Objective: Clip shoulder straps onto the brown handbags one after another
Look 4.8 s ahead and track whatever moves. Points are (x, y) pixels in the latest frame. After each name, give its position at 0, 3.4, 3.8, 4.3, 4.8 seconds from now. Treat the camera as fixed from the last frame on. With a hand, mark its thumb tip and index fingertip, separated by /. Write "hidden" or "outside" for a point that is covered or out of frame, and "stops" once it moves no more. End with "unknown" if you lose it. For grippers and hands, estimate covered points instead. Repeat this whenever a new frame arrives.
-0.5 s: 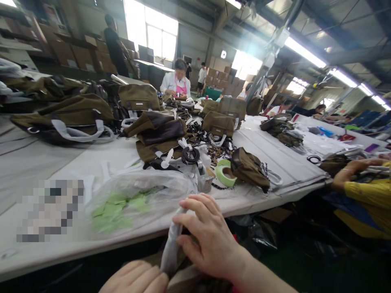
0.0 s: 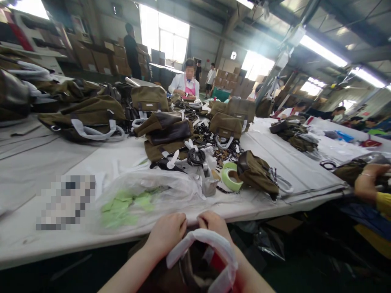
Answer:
brown handbag with white-wrapped handles: (183, 269) (172, 253) (161, 275) (160, 276) (163, 278)
right hand: (198, 221)/(195, 226) (176, 239)/(171, 241) (182, 231)/(180, 241) (189, 238)/(192, 249) (192, 240)/(194, 250)

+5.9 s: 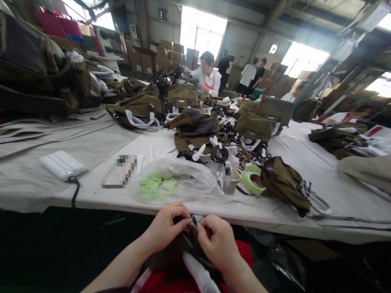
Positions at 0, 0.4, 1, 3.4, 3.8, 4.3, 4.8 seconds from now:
brown handbag with white-wrapped handles: (180, 252) (177, 249) (170, 246) (188, 230) (189, 241) (179, 241) (178, 240)
coiled dark shoulder strap: (219, 155) (219, 155) (219, 155) (225, 155) (230, 153) (218, 173) (206, 195)
left hand: (191, 221)/(189, 226) (187, 212)/(183, 218) (179, 188)/(183, 186) (216, 160)/(220, 156) (222, 161)/(222, 158) (191, 181)/(186, 181) (189, 177)/(194, 179)
right hand: (202, 227)/(201, 235) (192, 229)/(187, 217) (188, 220)/(187, 234) (200, 224)/(200, 236) (207, 226)/(205, 237) (198, 224)/(196, 236) (201, 225)/(199, 235)

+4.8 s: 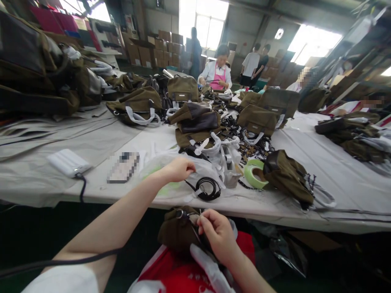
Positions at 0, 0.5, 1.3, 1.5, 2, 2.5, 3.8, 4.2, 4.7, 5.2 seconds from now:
brown handbag with white-wrapped handles: (180, 232) (179, 229) (181, 235) (182, 235) (184, 240) (187, 244) (193, 237) (202, 240) (201, 246) (200, 236)
coiled dark shoulder strap: (206, 189) (204, 189) (209, 195) (209, 196) (209, 196) (211, 196) (210, 193) (210, 192) (210, 194) (212, 191)
left hand: (191, 172)/(195, 174) (175, 176)/(177, 178) (188, 212)/(185, 213) (190, 222)/(185, 217) (187, 217)/(184, 221) (196, 219)/(199, 217) (201, 198)/(198, 208) (198, 217)/(206, 195) (195, 223)/(206, 195) (208, 210)/(205, 220)
right hand: (202, 218)/(200, 227) (200, 216)/(199, 227) (197, 213)/(194, 222) (198, 215)/(195, 224) (194, 221)/(192, 235) (193, 218)/(195, 232) (204, 222)/(204, 206) (210, 213)/(204, 208) (205, 223)/(200, 220) (214, 214)/(213, 201)

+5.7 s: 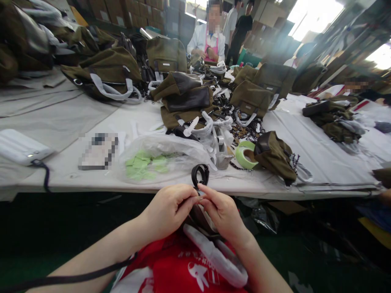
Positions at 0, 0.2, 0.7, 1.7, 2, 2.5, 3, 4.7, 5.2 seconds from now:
brown handbag with white-wrapped handles: (199, 221) (198, 224) (198, 224) (197, 220) (185, 210) (186, 219) (179, 213) (191, 191) (191, 191)
coiled dark shoulder strap: (200, 176) (200, 175) (200, 176) (200, 175) (199, 175) (196, 201) (177, 212) hidden hidden
left hand: (196, 197)/(193, 209) (195, 202)/(193, 211) (195, 205)/(193, 214) (197, 203)/(195, 209) (192, 227)/(203, 225) (182, 231)/(190, 222) (168, 227)/(176, 227) unknown
right hand: (204, 201)/(196, 188) (204, 206)/(197, 187) (202, 208)/(194, 192) (206, 209)/(199, 184) (207, 187)/(197, 178) (203, 202)/(199, 209) (192, 223)/(189, 220) (216, 181)/(214, 183) (237, 140)/(238, 139)

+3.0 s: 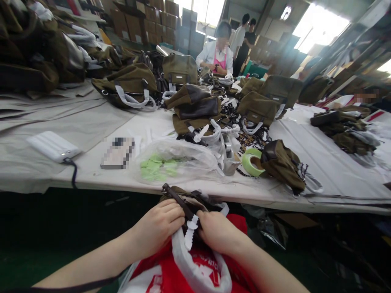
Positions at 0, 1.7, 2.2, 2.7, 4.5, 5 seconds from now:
brown handbag with white-wrapped handles: (189, 213) (200, 193) (199, 194) (199, 194) hidden (189, 203)
right hand: (201, 224)/(198, 222) (225, 185)/(222, 187) (244, 147)/(245, 146) (249, 137)/(250, 135) (239, 137)/(241, 137) (260, 153)/(257, 151)

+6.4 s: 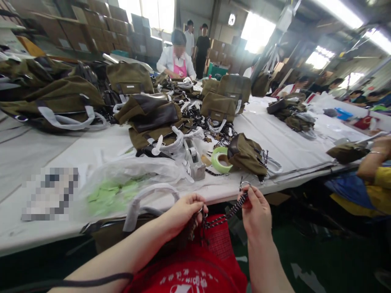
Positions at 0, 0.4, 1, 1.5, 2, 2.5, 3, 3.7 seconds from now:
brown handbag with white-wrapped handles: (128, 236) (128, 236) (128, 236) (128, 236) (129, 241) (144, 249) (151, 244) (147, 246)
braided cord charm with metal ring: (229, 214) (226, 221) (215, 246) (205, 227) (200, 225) (207, 216) (209, 215) hidden
dark cord charm with bronze pendant: (197, 220) (215, 182) stops
left hand: (206, 201)/(206, 200) (206, 187)/(208, 178) (210, 219)/(211, 220) (208, 221)/(200, 225) (195, 225)/(194, 230) (180, 214)/(183, 209) (175, 211)/(172, 215) (188, 200)/(179, 213)
right hand: (247, 188)/(246, 188) (242, 195)/(237, 194) (216, 216)/(212, 219) (208, 225)/(206, 222) (201, 226)/(199, 236) (214, 212)/(217, 222) (217, 212)/(222, 225) (184, 217)/(182, 222)

